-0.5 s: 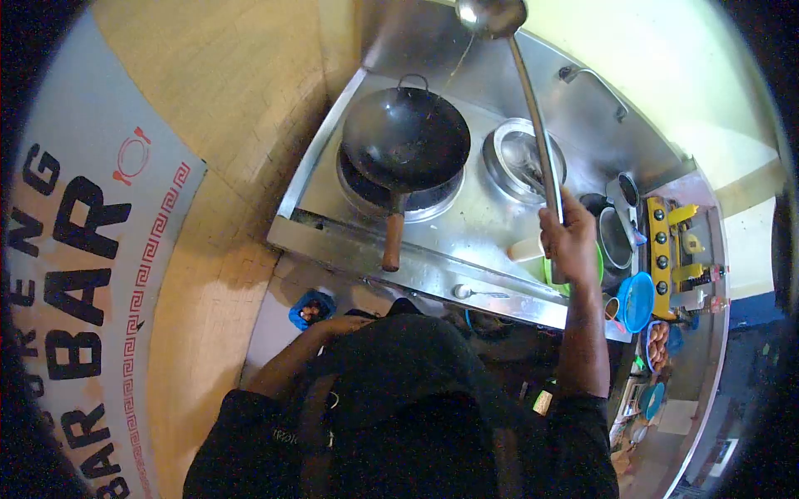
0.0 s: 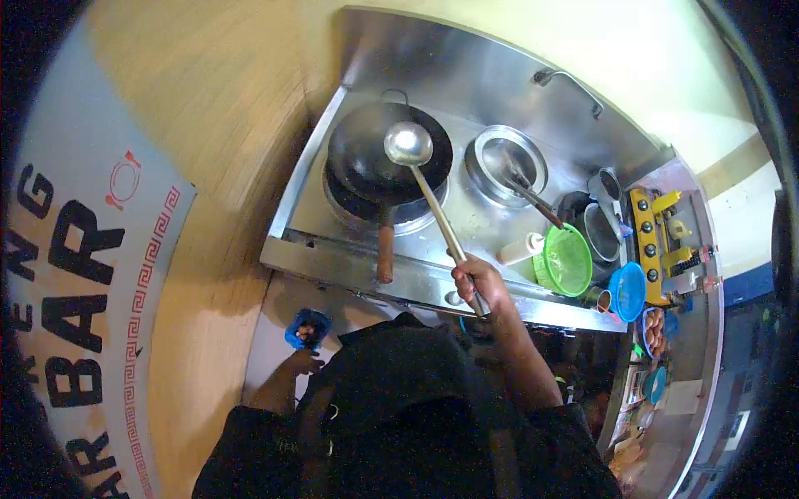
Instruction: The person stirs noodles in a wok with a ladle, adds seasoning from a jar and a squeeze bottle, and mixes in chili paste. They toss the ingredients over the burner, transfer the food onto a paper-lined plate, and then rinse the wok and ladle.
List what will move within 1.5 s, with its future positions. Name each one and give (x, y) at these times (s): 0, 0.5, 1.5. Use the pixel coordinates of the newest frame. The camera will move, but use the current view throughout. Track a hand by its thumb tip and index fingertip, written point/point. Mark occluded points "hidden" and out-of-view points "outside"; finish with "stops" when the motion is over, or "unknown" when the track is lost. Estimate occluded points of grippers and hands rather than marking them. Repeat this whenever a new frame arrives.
long steel ladle: (428, 197) (476, 163) (425, 211)
left hand: (322, 362)/(322, 356) (338, 354)/(340, 341) (349, 332)/(350, 316)
right hand: (463, 260)/(452, 251) (505, 248)/(496, 236) (422, 254)/(422, 256)

